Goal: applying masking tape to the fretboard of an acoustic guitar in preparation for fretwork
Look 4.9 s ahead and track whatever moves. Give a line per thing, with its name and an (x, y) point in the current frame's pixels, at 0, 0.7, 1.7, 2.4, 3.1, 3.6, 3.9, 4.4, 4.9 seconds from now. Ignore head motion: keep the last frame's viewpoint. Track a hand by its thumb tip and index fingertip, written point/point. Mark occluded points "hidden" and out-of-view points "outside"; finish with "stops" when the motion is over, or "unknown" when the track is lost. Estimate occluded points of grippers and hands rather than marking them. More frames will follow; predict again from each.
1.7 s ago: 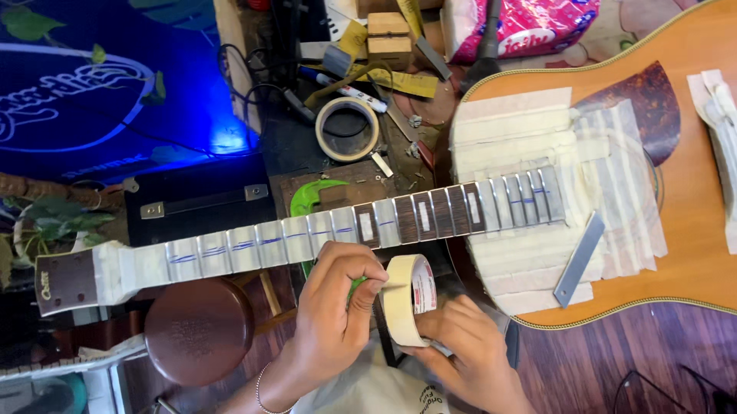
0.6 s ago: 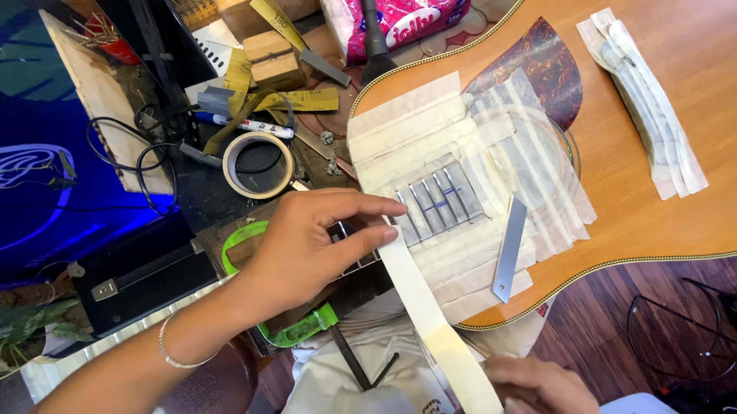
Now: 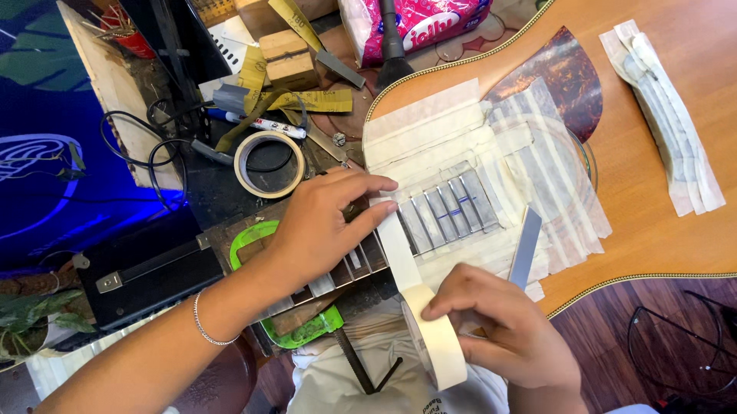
cream masking tape roll with red-printed core: (433, 337) (428, 324) (451, 321) (446, 321) (449, 323) (446, 324) (446, 323) (438, 322) (433, 322)
left hand: (390, 204)/(392, 189) (382, 204)/(370, 193) (390, 197)/(385, 199) (395, 205)/(369, 205) (389, 207)/(371, 209) (385, 197)/(375, 200) (385, 198)/(372, 202) stops
right hand: (442, 335)/(429, 313) (433, 308)/(415, 282) (415, 301)/(416, 272) (419, 290)/(423, 281) (417, 289)/(425, 283) (414, 289)/(419, 284) (409, 290)/(415, 284) (408, 296)/(413, 279) (405, 291)/(410, 277)

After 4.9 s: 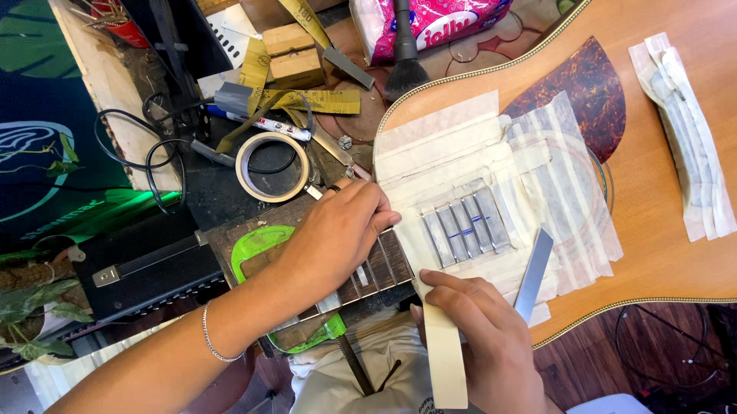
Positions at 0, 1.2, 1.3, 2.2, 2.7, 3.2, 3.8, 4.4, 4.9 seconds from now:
cream masking tape roll with red-printed core: (444, 353) (451, 350) (452, 350) (446, 348) (441, 351) (453, 351) (454, 349) (467, 352) (468, 353)
left hand: (397, 216)/(377, 216) (394, 214)/(378, 216) (393, 214)/(378, 214) (403, 226)/(376, 223) (398, 215)/(366, 224) (434, 326)/(433, 294) (426, 309)/(429, 292) (429, 304)/(434, 302) (428, 307)/(435, 306)
right hand: (416, 319)/(421, 303) (418, 320)/(428, 301) (418, 318)/(429, 301) (418, 316)/(422, 294) (443, 313)/(423, 296) (462, 318)/(436, 290) (406, 222)/(407, 216) (406, 212)/(412, 211) (407, 218)/(410, 215)

